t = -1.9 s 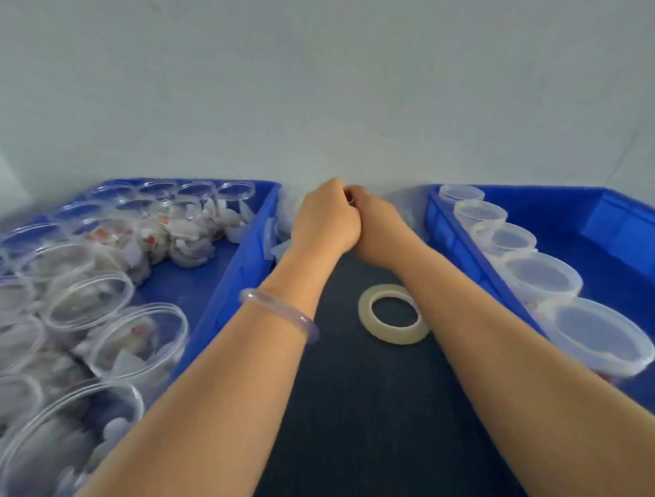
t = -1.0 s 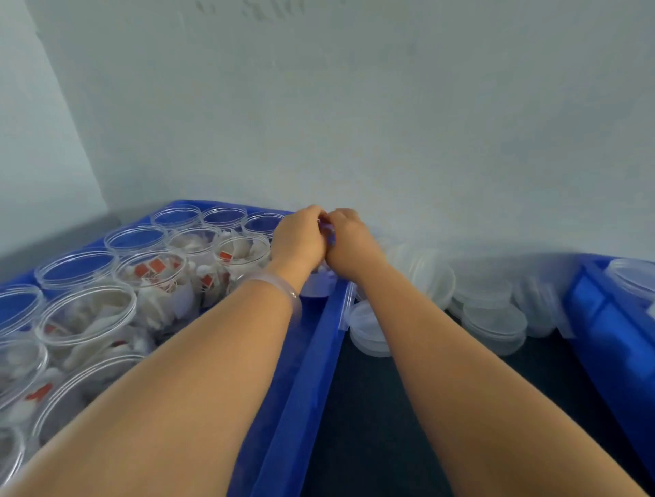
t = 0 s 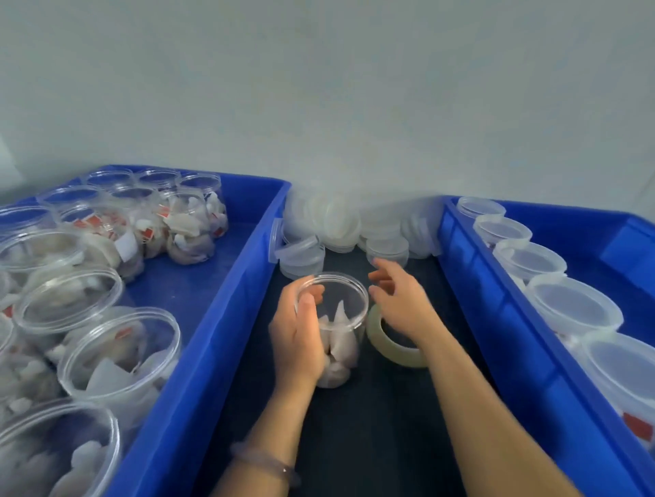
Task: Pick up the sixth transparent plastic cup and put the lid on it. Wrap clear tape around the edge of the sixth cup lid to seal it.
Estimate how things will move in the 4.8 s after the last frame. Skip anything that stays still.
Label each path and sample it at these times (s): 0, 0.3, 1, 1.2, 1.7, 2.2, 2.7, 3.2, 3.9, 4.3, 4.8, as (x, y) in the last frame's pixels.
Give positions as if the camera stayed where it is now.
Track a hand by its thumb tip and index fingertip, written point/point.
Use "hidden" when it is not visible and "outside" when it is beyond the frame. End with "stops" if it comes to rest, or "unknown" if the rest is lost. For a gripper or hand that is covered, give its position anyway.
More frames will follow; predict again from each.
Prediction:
clear plastic cup of tea bags: (334, 333) (331, 326) (347, 334) (346, 341) (344, 344) (349, 348) (346, 344) (347, 349) (344, 332) (337, 309) (337, 309)
round translucent lid: (299, 248) (298, 247) (348, 289) (341, 295) (342, 297) (348, 302) (350, 304) (350, 303) (345, 295) (337, 276) (337, 276)
left hand: (305, 295)/(321, 279) (302, 294)/(320, 278) (302, 296)/(333, 277) (299, 292)/(331, 281) (307, 293)/(338, 301) (298, 295)/(343, 299) (299, 289)/(344, 300) (355, 362)/(351, 291) (376, 350)/(337, 286) (366, 326)/(339, 311) (375, 337)/(375, 317)
right hand: (371, 287)/(370, 255) (315, 266)/(308, 243) (374, 273)/(355, 262) (328, 296)/(318, 275) (311, 318)/(324, 284) (324, 336)/(341, 280) (323, 336)/(364, 298) (318, 338)/(341, 268) (349, 336)/(395, 266) (388, 356)/(392, 353) (385, 367)/(394, 356)

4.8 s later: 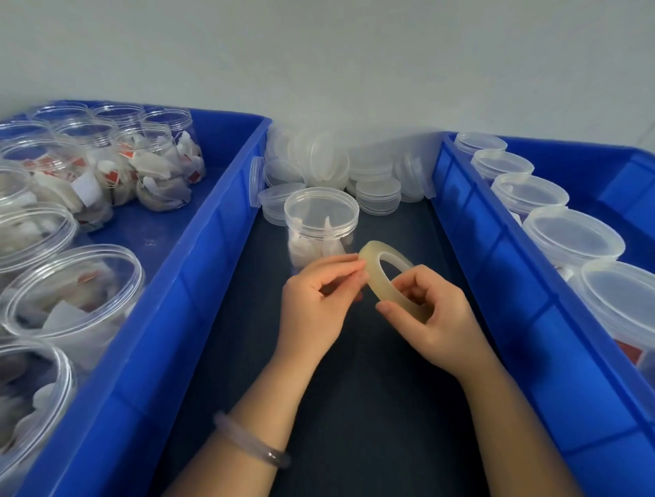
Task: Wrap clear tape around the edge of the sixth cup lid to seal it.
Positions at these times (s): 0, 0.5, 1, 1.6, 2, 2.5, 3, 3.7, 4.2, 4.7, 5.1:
clear plastic cup of tea bags: (320, 239) (320, 239) (320, 239) (323, 248) (325, 248) (327, 266) (325, 294) (335, 291) (321, 283) (331, 307) (331, 274)
round translucent lid: (321, 209) (321, 209) (321, 209) (325, 212) (326, 213) (325, 220) (322, 231) (341, 234) (322, 223) (344, 243) (331, 221)
roll of clear yellowish tape: (394, 278) (402, 275) (416, 223) (382, 218) (383, 215) (390, 222) (401, 228) (430, 251) (395, 234) (426, 262) (403, 262)
left hand: (364, 277)/(364, 257) (371, 281)/(372, 290) (334, 234)/(296, 200) (364, 266)/(321, 201) (360, 259)/(321, 204) (355, 255)/(318, 215) (329, 241)/(312, 224) (349, 248)/(311, 215) (332, 237)/(320, 217) (343, 259)/(347, 237) (369, 275)/(321, 210)
right hand: (374, 307)/(383, 295) (381, 290)/(374, 266) (373, 238)/(369, 245) (348, 241)/(356, 246) (349, 233)/(352, 241) (344, 243)/(364, 241) (364, 239)/(359, 230) (366, 258)/(351, 229) (358, 238)/(347, 228) (367, 267)/(341, 243) (343, 259)/(350, 211)

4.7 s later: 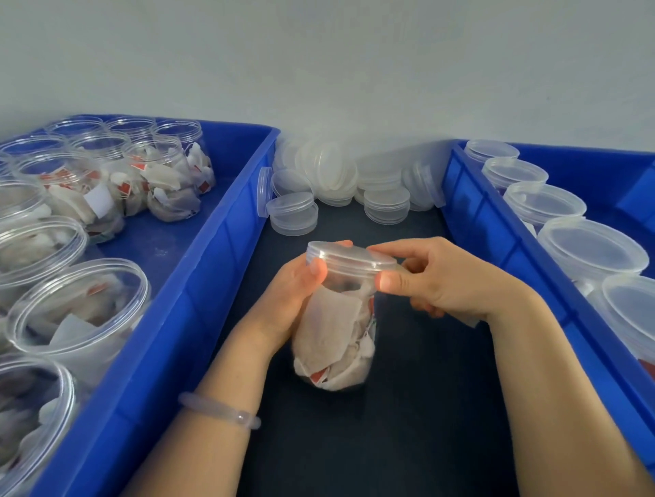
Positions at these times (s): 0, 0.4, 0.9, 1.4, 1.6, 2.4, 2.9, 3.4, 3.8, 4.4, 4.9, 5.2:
clear plastic cup of tea bags: (338, 324) (338, 289) (335, 304) (346, 297) (336, 303) (336, 306) (324, 308) (326, 317) (322, 300) (331, 321) (328, 298) (326, 306)
round translucent lid: (351, 256) (338, 234) (345, 243) (346, 246) (334, 245) (338, 247) (323, 247) (339, 257) (323, 241) (338, 258) (327, 246) (327, 253)
roll of clear yellowish tape: (435, 290) (413, 284) (412, 269) (427, 275) (422, 283) (419, 272) (403, 270) (414, 277) (408, 291) (416, 286) (402, 268) (401, 271)
left hand: (350, 276)/(354, 249) (377, 289)/(329, 221) (362, 289)/(341, 234) (383, 291)/(344, 224) (358, 273)/(335, 235) (337, 267)/(326, 230) (333, 266)/(321, 234) (349, 286)/(341, 237) (346, 273)/(314, 218) (344, 281)/(337, 231) (345, 286)/(318, 216) (353, 297)/(330, 227)
right hand: (374, 283)/(349, 257) (350, 272)/(358, 222) (377, 267)/(364, 246) (353, 298)/(344, 245) (365, 301)/(353, 224) (358, 268)/(357, 249) (365, 275)/(353, 239) (368, 294)/(355, 256) (359, 303)/(343, 235) (364, 294)/(346, 250) (361, 274)/(345, 242) (350, 276)/(339, 238)

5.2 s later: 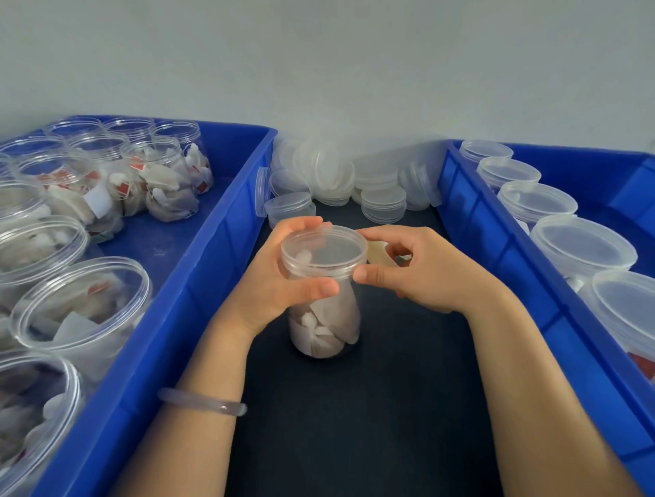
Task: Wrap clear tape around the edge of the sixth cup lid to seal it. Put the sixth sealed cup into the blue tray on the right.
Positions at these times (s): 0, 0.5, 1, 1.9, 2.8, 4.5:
clear plastic cup of tea bags: (324, 301) (322, 311) (332, 309) (289, 264) (313, 274) outside
round translucent lid: (324, 249) (345, 256) (324, 245) (287, 225) (311, 234) outside
roll of clear yellowish tape: (397, 266) (383, 264) (385, 275) (394, 298) stops
left hand: (350, 291)/(328, 224) (372, 299)/(348, 226) (363, 267)/(363, 246) (275, 202)/(259, 194) (273, 213)/(290, 208) outside
right hand: (347, 271)/(337, 235) (356, 302)/(360, 207) (379, 275)/(399, 274) (328, 259)/(343, 227) (350, 272)/(349, 279) outside

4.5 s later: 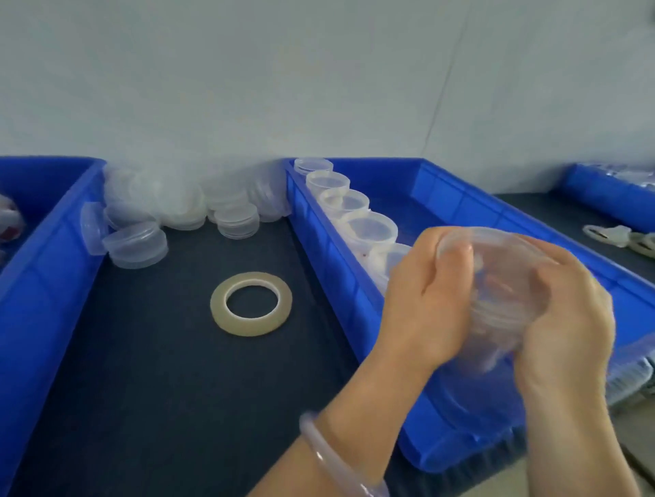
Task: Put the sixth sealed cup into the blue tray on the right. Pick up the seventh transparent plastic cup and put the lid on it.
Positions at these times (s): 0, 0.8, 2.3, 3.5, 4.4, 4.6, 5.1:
clear plastic cup of tea bags: (491, 313) (419, 313) hidden hidden hidden hidden hidden
clear plastic cup of tea bags: outside outside (122, 148) (184, 284) (190, 316) (194, 316) (201, 310)
round translucent lid: hidden hidden hidden (236, 215) (160, 270) (171, 273) (172, 269)
left hand: (461, 248)/(487, 248) (403, 279)/(416, 247) (93, 85)/(64, 127) (125, 237)/(149, 227) (94, 256)/(177, 256) (95, 257)/(181, 257) (121, 258)/(182, 254)
right hand: (537, 258)/(502, 241) (426, 275)/(399, 249) (58, 166)/(118, 127) (231, 225)/(240, 216) (150, 309)/(126, 273) (149, 310)/(140, 270) (160, 314)/(155, 261)

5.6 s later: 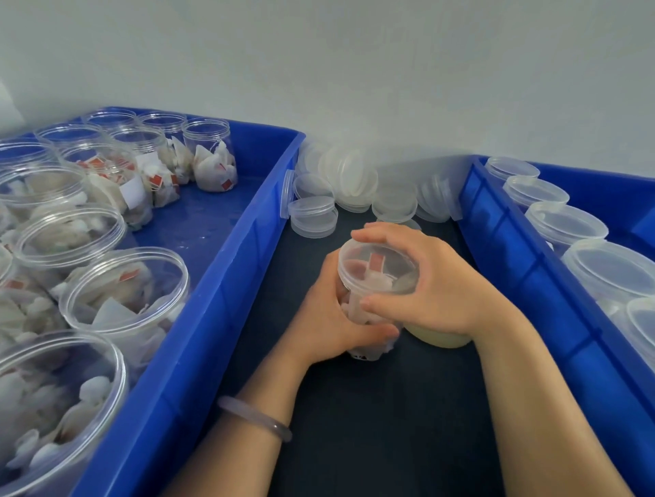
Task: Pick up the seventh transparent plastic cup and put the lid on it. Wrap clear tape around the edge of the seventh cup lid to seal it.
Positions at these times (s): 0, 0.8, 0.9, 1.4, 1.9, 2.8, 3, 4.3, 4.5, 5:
roll of clear yellowish tape: (438, 320) (438, 320) (438, 320) (438, 320) (438, 320) (438, 320) (438, 320) (429, 324) (420, 317) (422, 309)
clear plastic cup of tea bags: (372, 307) (371, 304) (373, 300) (373, 303) (371, 303) (373, 304) (364, 298) (350, 266) stops
round translucent lid: (378, 265) (376, 255) (400, 234) (381, 259) (372, 261) (378, 260) (367, 256) (350, 233) stops
left hand: (393, 334)/(365, 255) (394, 334)/(362, 252) (394, 333)/(361, 250) (393, 330)/(361, 255) (403, 325)/(373, 257) (391, 323)/(366, 250) (394, 305)/(362, 244) (396, 300)/(397, 281) (391, 300)/(393, 295) (399, 312)/(405, 326)
right hand: (352, 308)/(341, 231) (348, 283)/(356, 208) (379, 266)/(373, 196) (358, 302)/(345, 246) (325, 299)/(363, 243) (349, 303)/(363, 226) (340, 294)/(371, 212) (429, 317)/(398, 295) (410, 322)/(402, 303) (401, 317)/(395, 289)

